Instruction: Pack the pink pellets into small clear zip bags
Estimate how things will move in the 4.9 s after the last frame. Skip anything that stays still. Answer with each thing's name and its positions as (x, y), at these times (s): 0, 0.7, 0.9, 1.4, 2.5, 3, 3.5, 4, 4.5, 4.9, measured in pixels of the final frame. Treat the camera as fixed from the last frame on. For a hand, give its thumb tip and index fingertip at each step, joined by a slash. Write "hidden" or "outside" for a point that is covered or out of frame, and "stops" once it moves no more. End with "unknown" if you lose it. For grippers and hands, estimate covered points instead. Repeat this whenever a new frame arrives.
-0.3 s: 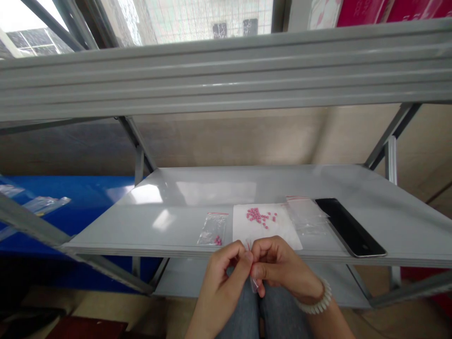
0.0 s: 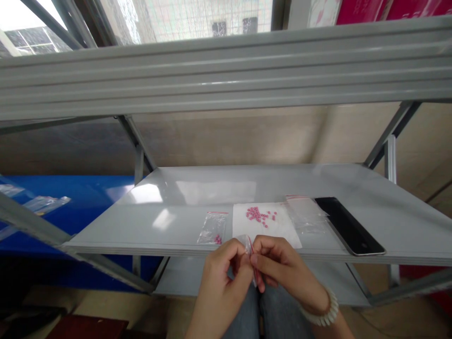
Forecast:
small clear zip bag: (249, 256) (252, 264) (253, 264) (253, 257) (240, 248) (231, 199) (235, 206) (236, 206) (238, 206) (240, 207)
left hand: (250, 253)/(250, 277) (267, 285)/(260, 239) (272, 289)/(257, 239) (263, 262)/(254, 234) (247, 246)/(249, 228) (238, 207)/(243, 195) (237, 217)/(245, 203) stops
right hand: (247, 256)/(255, 270) (264, 262)/(275, 273) (262, 258)/(276, 273) (257, 258)/(259, 250) (279, 240)/(271, 241) (267, 229)/(261, 238) (254, 235)/(248, 238) (254, 237)/(247, 234) (252, 238)/(246, 236) (249, 242)/(241, 232)

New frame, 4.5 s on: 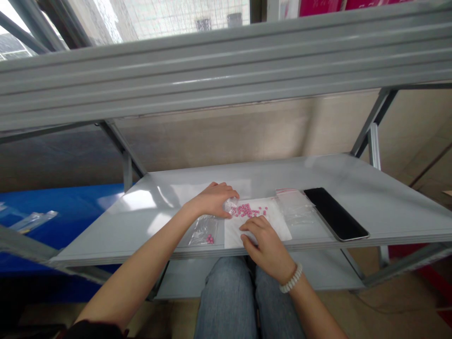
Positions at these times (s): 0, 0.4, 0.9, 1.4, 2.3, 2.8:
small clear zip bag: (230, 204) (232, 205) (231, 203) (247, 227) (256, 247) (256, 246)
left hand: (230, 216)/(237, 201) (230, 216)/(238, 202) (229, 212)/(239, 200) (256, 230)/(244, 211) (253, 242)/(254, 254) (249, 241)/(249, 253)
right hand: (244, 236)/(239, 233) (241, 239)/(233, 230) (241, 234)/(233, 229) (244, 229)/(247, 211) (256, 244)/(258, 249) (259, 242)/(260, 247)

